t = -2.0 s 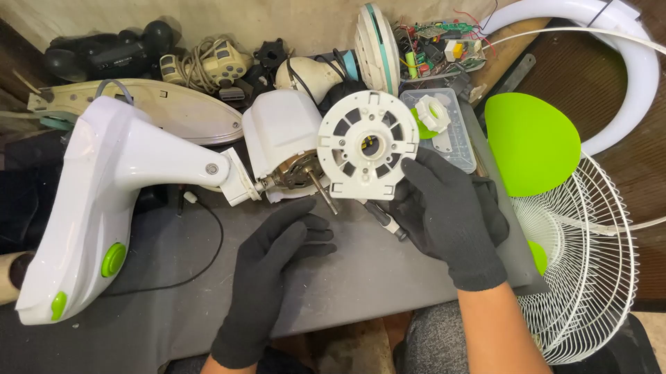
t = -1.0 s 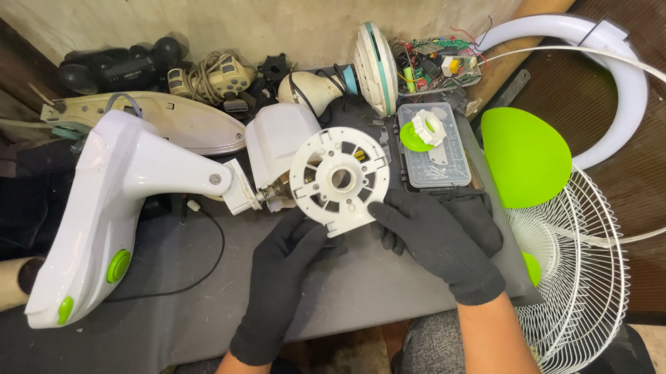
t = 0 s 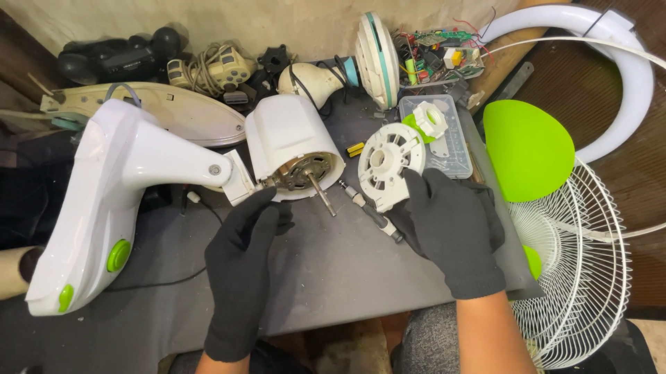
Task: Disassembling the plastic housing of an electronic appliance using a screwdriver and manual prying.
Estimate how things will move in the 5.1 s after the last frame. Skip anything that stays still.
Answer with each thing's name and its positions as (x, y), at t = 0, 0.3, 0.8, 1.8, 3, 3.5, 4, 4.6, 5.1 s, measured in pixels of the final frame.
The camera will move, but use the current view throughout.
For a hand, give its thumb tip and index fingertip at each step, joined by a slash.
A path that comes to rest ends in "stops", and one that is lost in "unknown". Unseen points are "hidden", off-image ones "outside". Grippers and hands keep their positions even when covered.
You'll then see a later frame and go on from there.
white round slotted cover plate: (390, 164) (386, 155) (393, 138) (377, 176) (342, 191) (336, 196) stops
grey and black screwdriver: (371, 212) (371, 212) (371, 212) (344, 222) (289, 240) (276, 229) (276, 229) (291, 248) (296, 252)
left hand: (271, 211)/(273, 193) (285, 218)/(283, 197) (273, 209)/(266, 198) (390, 263)/(355, 234) (276, 249)/(288, 244) (211, 185)/(223, 200) (250, 163)/(261, 174) (234, 167)/(245, 162) (237, 168)/(240, 161)
right hand: (421, 204)/(413, 169) (410, 205)/(406, 167) (407, 200)/(406, 163) (397, 189)/(401, 158) (364, 192)/(369, 171) (330, 196)/(336, 173) (316, 230)/(309, 202) (304, 251)/(308, 240) (300, 234)/(302, 221)

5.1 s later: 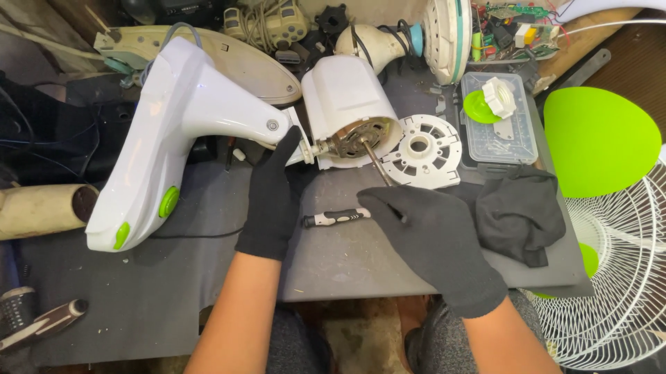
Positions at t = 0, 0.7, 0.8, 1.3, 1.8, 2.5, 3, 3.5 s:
white fan base with motor: (187, 123) (187, 127) (184, 131) (175, 136) (176, 113) (177, 116) (172, 119) (169, 124)
white plastic motor housing: (347, 99) (347, 99) (347, 99) (347, 99) (347, 99) (370, 132) (386, 113) (427, 99)
left hand: (297, 124)/(293, 121) (304, 123)/(293, 119) (298, 124)/(284, 120) (281, 98)/(265, 119) (300, 132)/(282, 124) (294, 166)/(296, 154) (303, 151)/(293, 133) (286, 156)/(284, 142)
right hand: (358, 199)/(358, 187) (395, 172)/(415, 134) (396, 169)/(418, 132) (392, 163)/(401, 134) (405, 143)/(405, 128) (422, 120)/(403, 133) (416, 106)/(407, 107) (479, 81)/(432, 84)

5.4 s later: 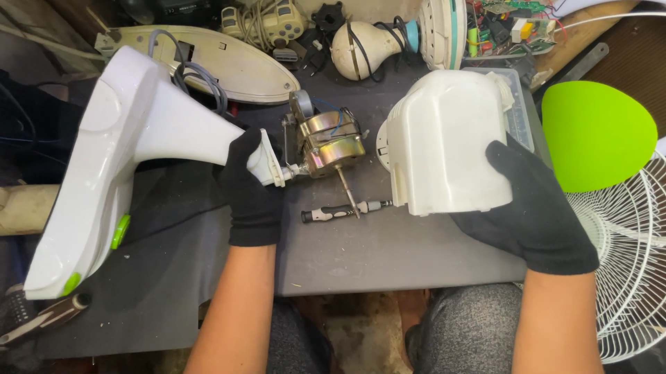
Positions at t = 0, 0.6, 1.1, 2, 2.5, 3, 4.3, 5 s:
white fan base with motor: (140, 148) (150, 187) (146, 168) (163, 146) stops
white plastic motor housing: (450, 143) (429, 149) (425, 150) (422, 129) (425, 127) (344, 146) (305, 182) (417, 115)
left hand: (253, 135)/(257, 139) (267, 148)/(259, 140) (265, 140)/(254, 134) (267, 156)/(249, 130) (262, 174)/(253, 173) (318, 211)/(280, 126) (256, 201)/(256, 185) (312, 186)/(309, 159)
right hand: (459, 209)/(487, 152) (456, 213)/(477, 153) (458, 209)/(471, 152) (476, 132)/(455, 118) (482, 133)/(456, 109) (386, 163)/(372, 155) (330, 258)/(367, 142) (442, 141)/(464, 126)

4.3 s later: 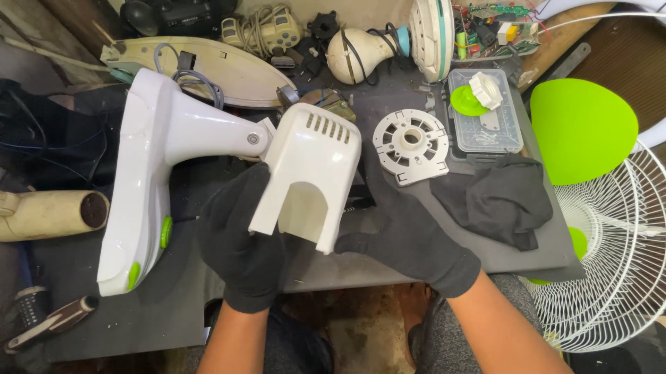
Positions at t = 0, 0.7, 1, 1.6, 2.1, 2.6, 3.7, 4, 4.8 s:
white fan base with motor: (170, 149) (170, 149) (170, 149) (170, 149) (167, 150) (177, 155) (149, 201) (130, 210) (172, 220)
white plastic motor housing: (309, 175) (412, 111) (403, 86) (325, 33) (298, 39) (345, 77) stops
left hand: (263, 192)/(264, 177) (316, 179)/(313, 153) (246, 161)/(257, 153) (233, 158)/(239, 157) (199, 125)/(197, 120) (224, 123)/(222, 118) (259, 170)/(204, 133) (255, 165)/(203, 133) (259, 171)/(236, 161)
right hand: (333, 248)/(366, 137) (436, 136)/(457, 122) (421, 114)/(416, 106) (360, 72)/(361, 79) (354, 73)/(348, 88) (352, 144)/(357, 119) (327, 168)/(327, 128) (328, 171)/(326, 133) (334, 172)/(330, 144)

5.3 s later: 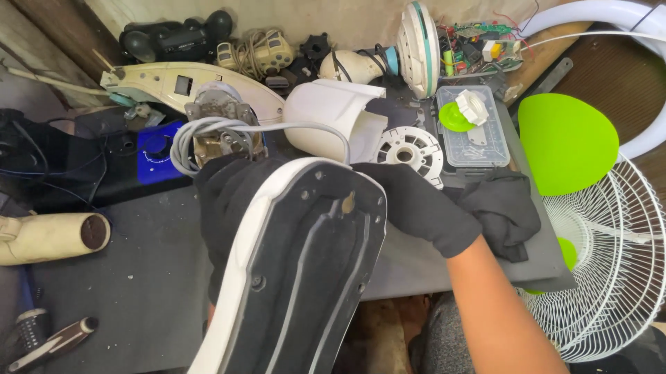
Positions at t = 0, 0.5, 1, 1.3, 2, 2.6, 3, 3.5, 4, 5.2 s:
white fan base with motor: (291, 239) (298, 218) (331, 200) (327, 201) (339, 204) (347, 208) (353, 208) (354, 205) (350, 205) (288, 203)
left hand: (259, 160)/(237, 151) (282, 147)/(268, 143) (314, 137)/(305, 135) (311, 131)/(301, 134) (321, 156)/(327, 126) (343, 194)/(320, 139) (336, 212)/(324, 166) (294, 168)/(326, 194) (295, 169)/(284, 160) (228, 176)/(217, 162)
right hand: (353, 173)/(341, 164) (367, 183)/(343, 188) (374, 137)/(364, 132) (373, 127)/(357, 125) (380, 122)/(375, 132) (378, 152)/(389, 155) (357, 158)/(372, 150) (339, 162)/(359, 141) (343, 180)/(352, 133) (330, 141)/(338, 166)

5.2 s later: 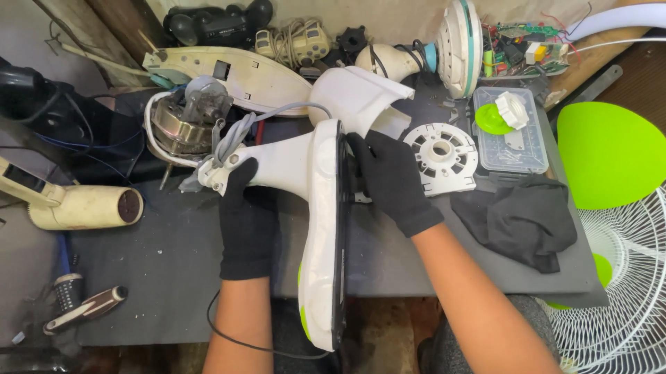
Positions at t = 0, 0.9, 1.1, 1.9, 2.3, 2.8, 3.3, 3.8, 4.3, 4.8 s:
white fan base with motor: (310, 189) (315, 183) (315, 183) (297, 192) (301, 191) (299, 191) (304, 187) (292, 187) (302, 184) (310, 181)
white plastic motor housing: (357, 102) (406, 89) (359, 100) stops
grey and black screwdriver: (361, 197) (361, 197) (366, 198) (379, 176) (383, 168) (398, 163) (395, 201) (382, 197) (382, 191) (392, 183)
left hand: (256, 156)/(246, 143) (260, 153)/(249, 141) (259, 148)/(250, 139) (263, 143)/(275, 137) (261, 140)/(275, 136) (254, 139)/(267, 137) (258, 138)/(272, 135) (236, 145)/(246, 142) (253, 142)/(271, 132) (263, 149)/(286, 129)
right hand: (356, 131)/(362, 157) (389, 140)/(392, 167) (372, 181)/(377, 184) (386, 188)/(388, 189) (395, 166)/(386, 170) (415, 140)/(411, 131) (404, 198)/(403, 193) (390, 197)/(386, 185) (391, 192)/(390, 180) (397, 183)/(395, 175)

